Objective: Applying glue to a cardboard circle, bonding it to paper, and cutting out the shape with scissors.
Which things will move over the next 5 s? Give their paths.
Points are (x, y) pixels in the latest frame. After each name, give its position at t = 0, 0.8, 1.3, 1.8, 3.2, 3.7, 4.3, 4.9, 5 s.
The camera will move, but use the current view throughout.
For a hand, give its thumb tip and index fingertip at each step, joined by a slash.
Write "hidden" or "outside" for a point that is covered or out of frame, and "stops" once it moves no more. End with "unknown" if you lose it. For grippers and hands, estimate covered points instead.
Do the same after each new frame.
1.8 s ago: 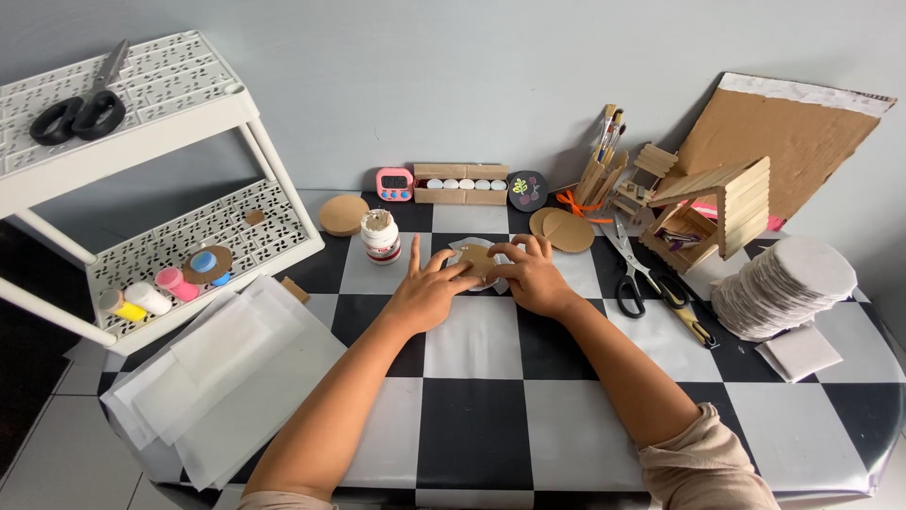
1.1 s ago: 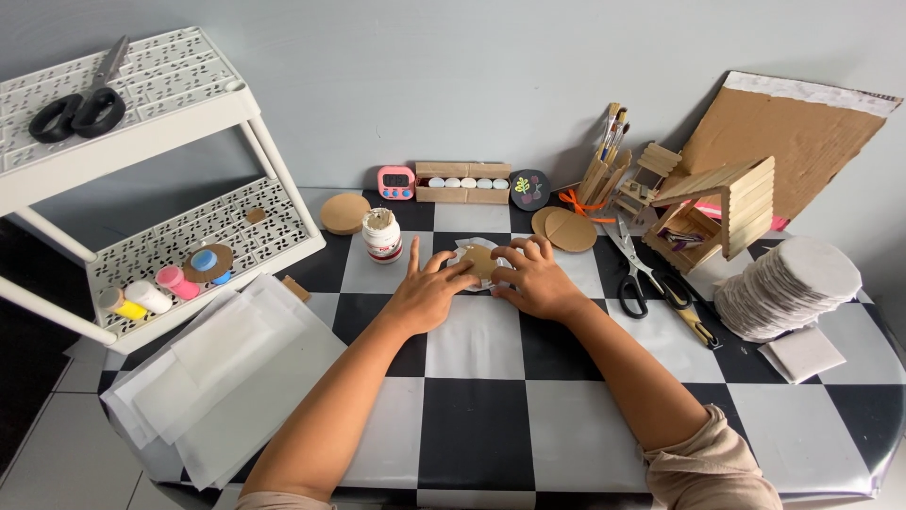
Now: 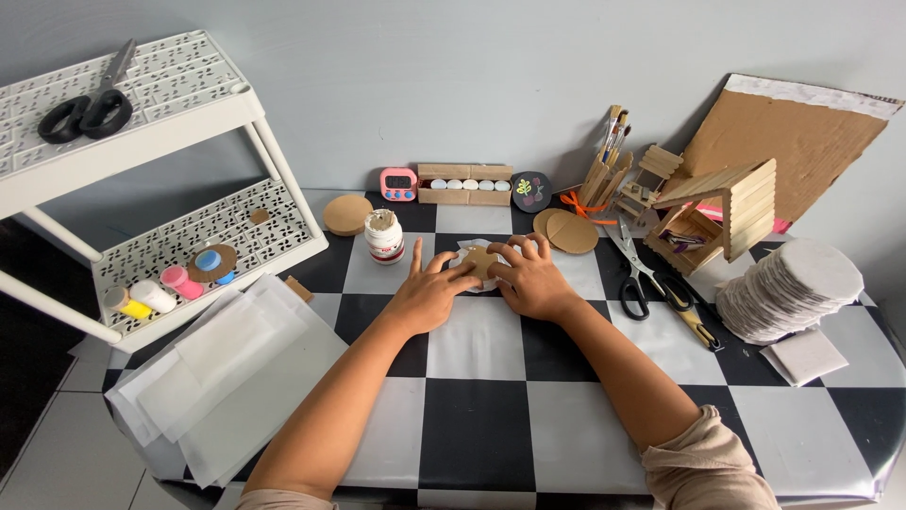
left hand: (447, 291)/(477, 282) (447, 290)/(478, 281) (477, 299)/(485, 290) stops
right hand: (500, 284)/(496, 276) (491, 279)/(493, 272) (491, 282)/(497, 275) (492, 279)/(498, 273) (493, 274)/(499, 271) (494, 274)/(500, 272) (493, 262)/(501, 270) (505, 257)/(500, 263) (504, 258)/(505, 258)

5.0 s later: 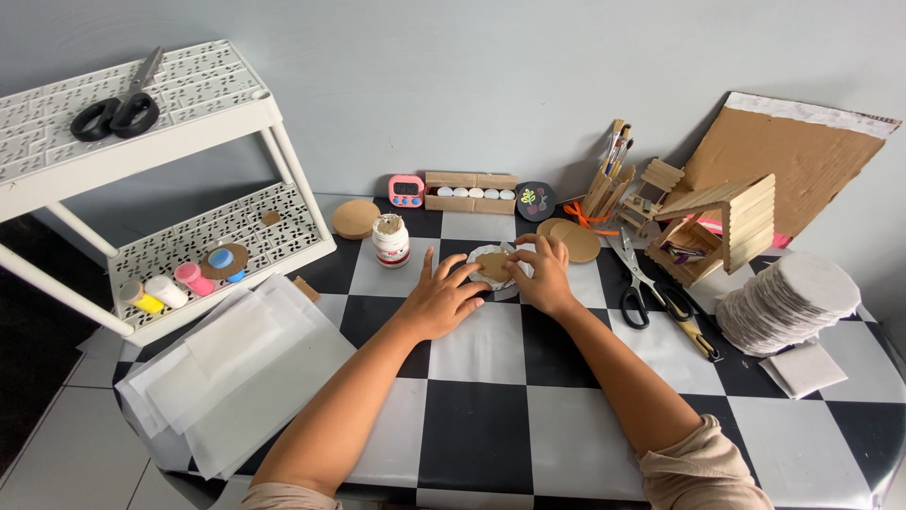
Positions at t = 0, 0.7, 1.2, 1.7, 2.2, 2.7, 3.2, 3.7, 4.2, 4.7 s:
right hand: (507, 265)/(508, 265) (502, 285)/(504, 282) (507, 287)/(498, 283) (506, 289)/(499, 284) (499, 300)/(499, 289) (500, 286)/(503, 283) (499, 280)/(505, 273) (497, 280)/(502, 277) (500, 276)/(497, 278) (501, 286)/(496, 280)

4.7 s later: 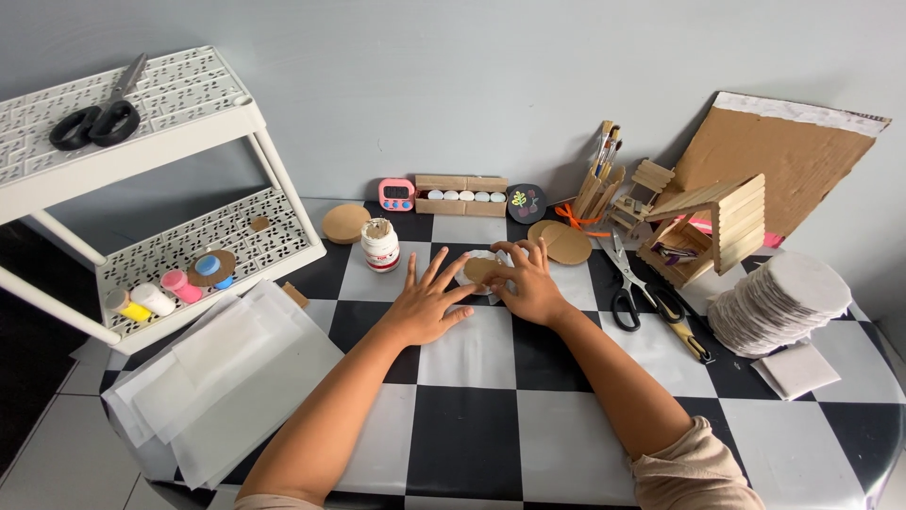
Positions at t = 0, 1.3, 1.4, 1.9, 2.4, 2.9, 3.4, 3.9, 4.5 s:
left hand: (475, 310)/(479, 288) (477, 310)/(483, 289) (477, 308)/(483, 290) (475, 305)/(486, 289) (480, 309)/(487, 295) (480, 309)/(488, 294) (475, 304)/(476, 286) (475, 301)/(472, 285) (412, 255)/(420, 236)
right hand: (492, 289)/(487, 283) (488, 283)/(494, 283) (487, 280)/(492, 280) (493, 285)/(496, 275) (506, 281)/(500, 286) (505, 277)/(499, 289) (504, 280)/(497, 290) (508, 272)/(498, 276) (498, 277)/(488, 276)

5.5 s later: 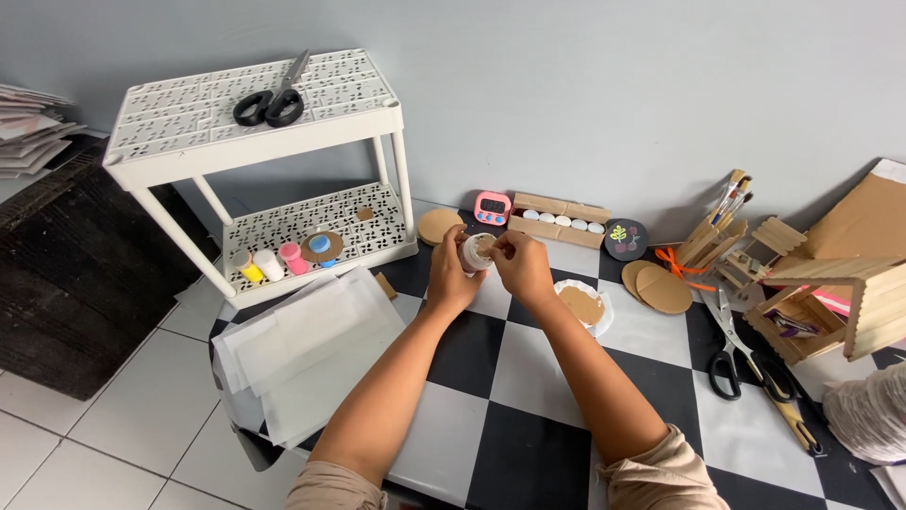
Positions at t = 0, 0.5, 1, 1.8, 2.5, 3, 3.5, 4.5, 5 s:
wooden glue spreader stick: (490, 249) (490, 251) (497, 250) (526, 230) (640, 303) (636, 320) stops
left hand: (483, 274)/(463, 228) (482, 273)/(468, 229) (482, 274)/(469, 230) (494, 277)/(470, 229) (544, 319)/(560, 303) (569, 350)/(574, 328) stops
right hand: (494, 252)/(495, 251) (501, 251)/(495, 251) (503, 241)/(502, 244) (552, 220)/(549, 222) (669, 303)/(667, 298) (662, 318)/(660, 311) (662, 317)/(659, 311) stops

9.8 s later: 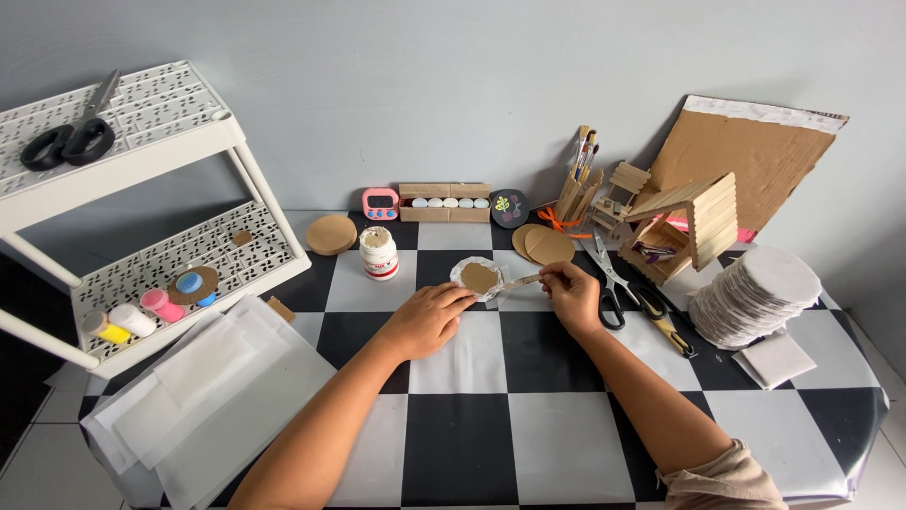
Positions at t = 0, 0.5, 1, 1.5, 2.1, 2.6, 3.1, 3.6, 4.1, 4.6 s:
wooden glue spreader stick: (520, 282) (529, 268) (526, 271) (528, 271) (528, 280) (504, 248) (380, 229) (374, 236) stops
right hand: (548, 275)/(541, 272) (559, 267)/(553, 263) (557, 268)/(551, 268) (559, 267)/(553, 268) (558, 270)/(553, 272) (540, 244)/(530, 243) (393, 227)/(382, 226) (485, 289)/(488, 284) (492, 300)/(490, 295) (494, 300)/(487, 298)

